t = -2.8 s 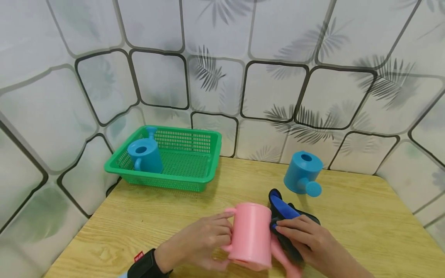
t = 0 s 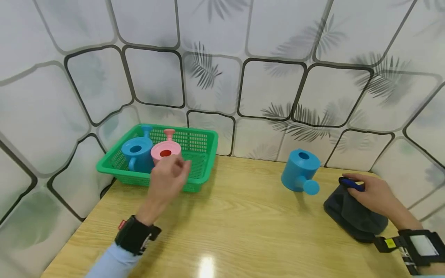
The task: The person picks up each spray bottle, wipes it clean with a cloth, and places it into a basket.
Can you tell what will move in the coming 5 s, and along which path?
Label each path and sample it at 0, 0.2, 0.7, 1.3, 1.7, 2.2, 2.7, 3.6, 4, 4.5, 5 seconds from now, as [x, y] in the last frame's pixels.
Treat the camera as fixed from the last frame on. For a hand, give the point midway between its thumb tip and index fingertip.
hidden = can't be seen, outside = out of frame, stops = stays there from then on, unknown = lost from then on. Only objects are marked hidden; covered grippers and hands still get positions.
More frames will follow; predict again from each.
blue watering can: [300, 171] [300, 171] [301, 168] [267, 200] [248, 200] [246, 199] [234, 204] [246, 209] [248, 205] [247, 204] [248, 213]
dark gray and blue cloth: [353, 212] [349, 215] [349, 216] [341, 223] [320, 233] [305, 230] [310, 234] [292, 242] [291, 250] stops
right hand: [345, 184] [335, 189] [333, 196] [319, 205] [286, 204] [260, 246] [278, 217] [249, 196] [247, 227] [246, 234] [246, 221]

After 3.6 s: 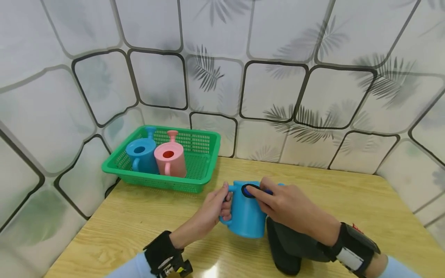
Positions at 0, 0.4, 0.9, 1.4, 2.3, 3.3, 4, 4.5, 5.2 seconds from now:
blue watering can: [247, 210] [249, 206] [247, 205] [248, 214] [246, 218] [245, 208] [247, 214] [247, 222] [245, 216]
dark gray and blue cloth: [292, 243] [292, 252] [293, 254] [290, 253] [289, 252] [291, 234] [290, 232] [284, 254] [286, 249]
left hand: [228, 192] [228, 192] [225, 190] [228, 197] [225, 199] [221, 195] [223, 200] [224, 203] [220, 202]
right hand: [250, 197] [247, 228] [246, 235] [247, 222] [257, 207] [243, 244] [249, 236] [256, 218] [250, 229]

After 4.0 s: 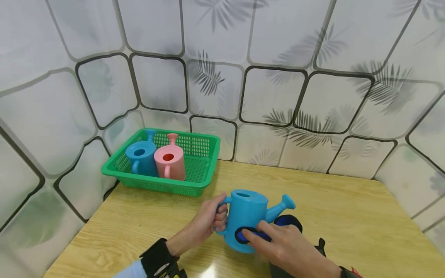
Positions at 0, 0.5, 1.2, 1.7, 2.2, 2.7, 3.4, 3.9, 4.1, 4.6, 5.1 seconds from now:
blue watering can: [246, 218] [246, 226] [244, 219] [240, 211] [242, 213] [245, 225] [243, 220] [240, 212] [240, 212] [240, 214] [243, 224]
dark gray and blue cloth: [290, 236] [284, 258] [286, 252] [290, 240] [288, 240] [285, 257] [284, 253] [288, 240] [288, 239] [288, 244] [286, 259]
left hand: [223, 203] [224, 206] [220, 204] [215, 198] [217, 199] [222, 206] [218, 203] [213, 199] [213, 198] [213, 200] [218, 204]
right hand: [249, 240] [255, 221] [250, 232] [246, 245] [247, 240] [258, 221] [251, 229] [249, 243] [248, 244] [251, 242] [260, 223]

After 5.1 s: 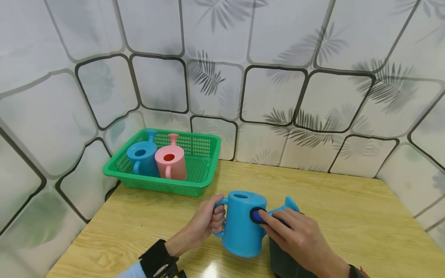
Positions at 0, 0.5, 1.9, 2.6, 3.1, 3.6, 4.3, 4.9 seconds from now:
blue watering can: [244, 224] [242, 217] [240, 219] [236, 216] [240, 220] [239, 216] [238, 213] [233, 204]
dark gray and blue cloth: [286, 259] [309, 228] [299, 216] [291, 215] [297, 214] [288, 215] stops
left hand: [219, 204] [215, 200] [216, 201] [211, 199] [215, 202] [215, 202] [212, 200] [204, 194]
right hand: [261, 222] [314, 167] [258, 220] [255, 247] [259, 228] [267, 209] [261, 217] [259, 232]

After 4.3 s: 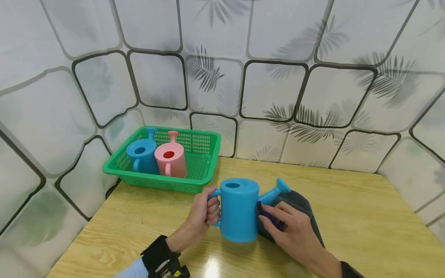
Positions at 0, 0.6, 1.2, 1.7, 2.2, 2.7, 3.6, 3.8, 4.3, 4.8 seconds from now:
blue watering can: [238, 210] [234, 201] [242, 216] [240, 215] [244, 216] [241, 214] [243, 196] stops
dark gray and blue cloth: [292, 211] [291, 212] [295, 213] [283, 217] [288, 213] [294, 213] [289, 218] [284, 216] [289, 211] [289, 214]
left hand: [212, 197] [204, 191] [215, 200] [214, 200] [216, 200] [214, 200] [214, 197] [216, 196] unknown
right hand: [261, 214] [259, 229] [263, 219] [287, 202] [273, 212] [265, 218] [289, 196] [278, 204] [254, 223] [250, 230]

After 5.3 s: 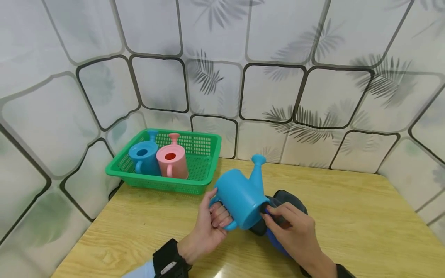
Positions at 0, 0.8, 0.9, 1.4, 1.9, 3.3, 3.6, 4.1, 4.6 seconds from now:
dark gray and blue cloth: [284, 214] [282, 220] [282, 220] [285, 213] [287, 218] [279, 227] [278, 226] [285, 217] [286, 217]
right hand: [265, 216] [268, 213] [267, 213] [260, 220] [243, 237] [268, 211] [264, 214] [246, 231] [244, 236]

